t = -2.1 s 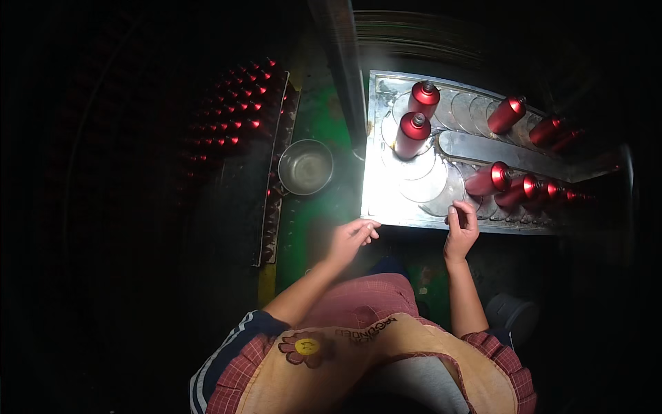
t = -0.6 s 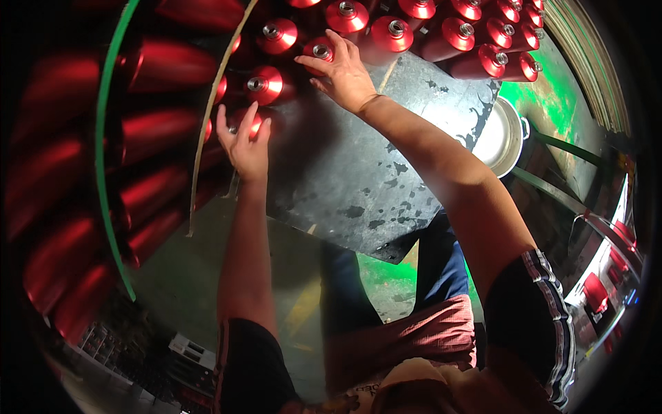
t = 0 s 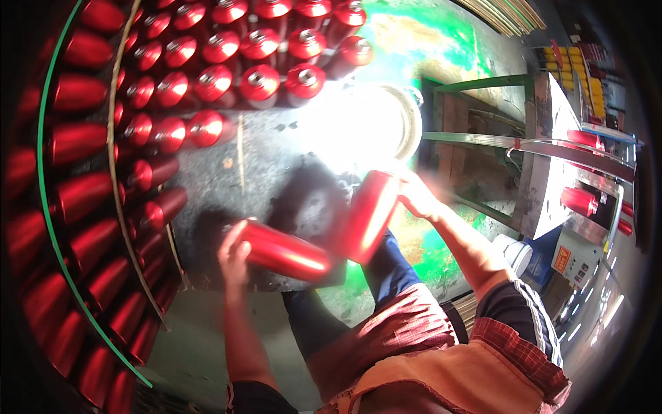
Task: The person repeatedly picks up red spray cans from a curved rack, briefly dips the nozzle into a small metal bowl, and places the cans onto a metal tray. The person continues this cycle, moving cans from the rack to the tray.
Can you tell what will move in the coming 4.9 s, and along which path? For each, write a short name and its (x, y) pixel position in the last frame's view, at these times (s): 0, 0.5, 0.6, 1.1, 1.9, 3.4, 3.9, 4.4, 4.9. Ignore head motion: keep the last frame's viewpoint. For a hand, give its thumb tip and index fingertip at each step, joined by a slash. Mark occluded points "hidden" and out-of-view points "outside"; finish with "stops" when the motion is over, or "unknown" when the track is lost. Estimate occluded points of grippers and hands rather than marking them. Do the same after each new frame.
red metal can: (284, 252) (404, 160) (396, 160) (380, 184) (246, 188) stops
red metal can: (367, 215) (459, 155) (462, 153) (440, 143) (306, 162) stops
red metal can: (209, 128) (209, 128) (209, 128) (209, 128) (209, 128) (363, 147) (383, 153) (273, 257) (237, 250)
red metal can: (304, 82) (304, 82) (304, 82) (304, 82) (304, 82) (444, 140) (462, 145) (339, 230) (285, 244)
left hand: (245, 242)/(246, 223) (404, 141)/(410, 143) (410, 146)/(411, 142) (360, 161)/(360, 150) (233, 157)/(219, 135) (371, 129)/(388, 127) (387, 127)/(408, 123) (270, 252)/(264, 239) (250, 260)/(245, 254)
right hand: (383, 185)/(372, 168) (451, 137)/(430, 133) (453, 132)/(432, 128) (452, 133)/(443, 119) (312, 132)/(296, 106) (447, 131)/(434, 121) (461, 126)/(453, 117) (362, 228)/(346, 209) (292, 262)/(274, 267)

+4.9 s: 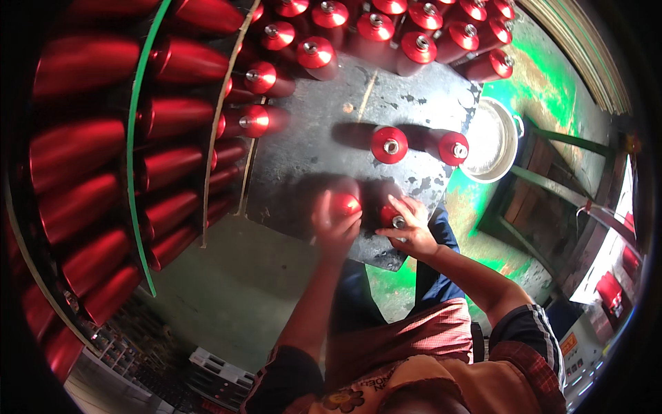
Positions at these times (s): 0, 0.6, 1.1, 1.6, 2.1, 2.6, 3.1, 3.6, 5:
red metal can: (342, 202) (343, 201) (343, 201) (343, 201) (343, 201) (343, 201) (343, 201) (343, 201) (477, 307)
red metal can: (394, 215) (395, 208) (395, 208) (395, 208) (395, 208) (395, 208) (395, 208) (395, 208) (538, 309)
red metal can: (259, 121) (250, 123) (261, 122) (408, 167) (490, 164) (499, 182) (400, 276) (348, 236) (412, 304)
red metal can: (317, 56) (314, 53) (358, 77) (542, 184) (553, 181) (556, 179) (498, 243) (429, 224) hidden
left hand: (352, 218)/(353, 209) (272, 120)/(264, 108) (269, 117)/(258, 107) (385, 120)/(399, 99) (515, 151)/(519, 149) (508, 165)/(529, 167) (386, 264)/(387, 252) (363, 245)/(360, 242) (457, 311)/(459, 304)
right hand: (395, 235)/(380, 233) (311, 73)/(297, 60) (352, 98)/(339, 76) (545, 165)/(538, 153) (549, 170)/(551, 161) (554, 170)/(553, 160) (529, 230)/(523, 214) (429, 240)/(419, 239) (528, 334)/(535, 326)

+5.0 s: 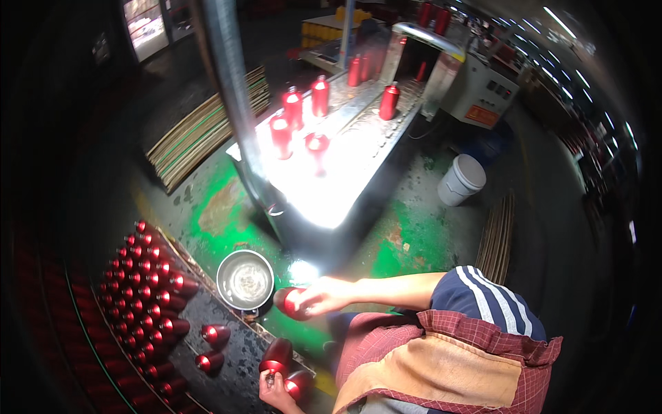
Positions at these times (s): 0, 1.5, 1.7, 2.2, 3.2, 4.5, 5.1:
red metal can: (275, 359) (401, 124) (388, 110) (434, 58) stops
red metal can: (291, 302) (419, 91) (403, 87) (407, 82) (407, 82) (407, 82) hidden
red metal can: (297, 386) hidden (390, 146) (402, 113) (426, 66) stops
red metal can: hidden (438, 101) (422, 91) (416, 75) (416, 75) hidden hidden
left hand: (276, 372)/(273, 369) (416, 101)/(411, 98) (404, 89)/(399, 87) (405, 56)/(394, 57) (322, 80)/(315, 79) (410, 81)/(409, 81) (432, 127)/(429, 128)
right hand: (312, 313)/(299, 310) (426, 85)/(423, 81) (409, 78)/(405, 76) (406, 64)/(403, 61) (387, 55)/(387, 50) (440, 79)/(439, 77) (439, 109)/(436, 109)

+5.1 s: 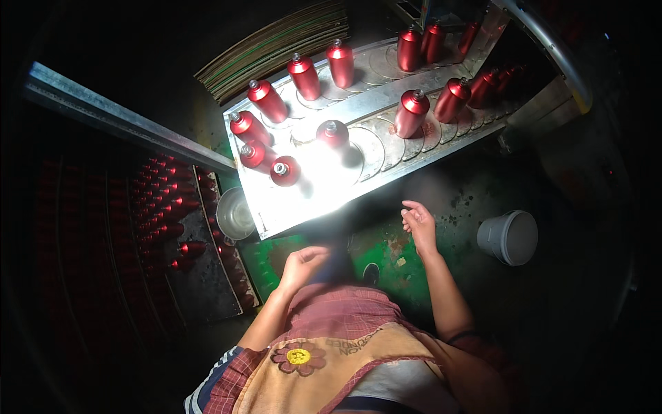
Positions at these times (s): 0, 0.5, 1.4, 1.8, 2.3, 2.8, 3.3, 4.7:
red metal can: hidden hidden (147, 265) (156, 265) (154, 262) (165, 250) (180, 227) (176, 282)
red metal can: hidden hidden (157, 231) (167, 230) (161, 226) (171, 220) (207, 204) (189, 267)
left hand: (324, 255)/(326, 250) (258, 287)/(261, 280) (164, 287)/(163, 286) (165, 266)/(157, 265) (156, 273)/(154, 273) (162, 254)/(166, 245) (193, 227)/(200, 219) (196, 285)/(191, 281)
right hand: (402, 212)/(402, 204) (290, 235)/(292, 228) (172, 240)/(166, 234) (178, 236)/(169, 235) (172, 235)/(166, 232) (180, 202)/(183, 198) (219, 197)/(211, 199) (203, 276)/(195, 276)

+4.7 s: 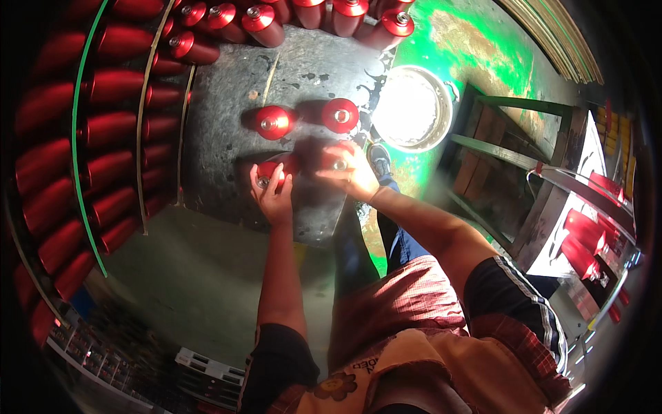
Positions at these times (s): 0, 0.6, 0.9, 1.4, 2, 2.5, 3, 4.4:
red metal can: (273, 122) (273, 122) (274, 128) (365, 215) (480, 334) (521, 336) (577, 288) (587, 260)
red metal can: (340, 115) (340, 115) (343, 121) (454, 269) (474, 352) (490, 340) (572, 290) (588, 251)
red metal can: (271, 175) (282, 169) (279, 164) (345, 249) (430, 351) (494, 353) (566, 300) hidden
red metal can: (335, 161) hidden hidden hidden (457, 379) (477, 366) (561, 313) (601, 281)
left hand: (289, 179)/(281, 168) (280, 144)/(261, 130) (282, 128)/(271, 120) (330, 246)/(317, 242) (471, 335)/(479, 330) (523, 331)/(531, 327) (572, 291)/(577, 287) (592, 255)/(595, 246)
right hand: (334, 181)/(321, 175) (326, 149)/(330, 128) (337, 136)/(338, 126) (444, 285)/(447, 264) (470, 357)/(477, 350) (489, 347)/(492, 343) (572, 299)/(574, 295) (597, 245)/(600, 242)

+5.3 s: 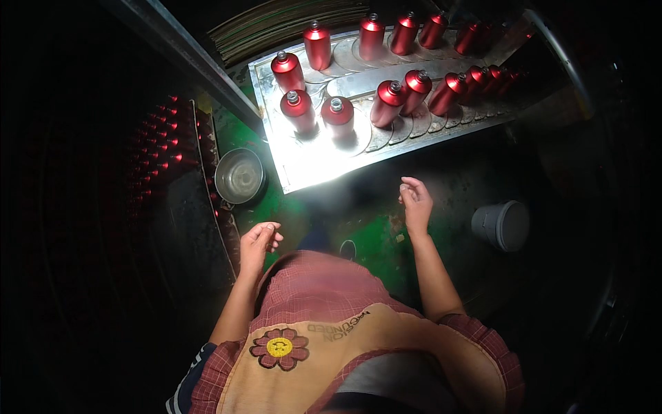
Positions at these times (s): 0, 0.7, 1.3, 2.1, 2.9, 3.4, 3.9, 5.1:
red metal can: hidden hidden hidden hidden (177, 148) (177, 148) (176, 148) (157, 157)
red metal can: (206, 90) (206, 90) (206, 90) (206, 90) (206, 90) (206, 90) (235, 88) (206, 157)
left hand: (270, 223)/(277, 224) (169, 232)/(174, 229) (140, 247)/(140, 243) (135, 172)/(139, 174) (149, 167)/(152, 167) (187, 143)/(185, 148) (185, 141)/(177, 146) (160, 173)/(163, 177)
right hand: (401, 186)/(403, 178) (204, 164)/(204, 158) (178, 60)/(179, 53) (240, 24)/(239, 25) (189, 39)/(189, 41) (184, 85)/(176, 94) (187, 99)/(182, 106) (130, 144)/(134, 153)

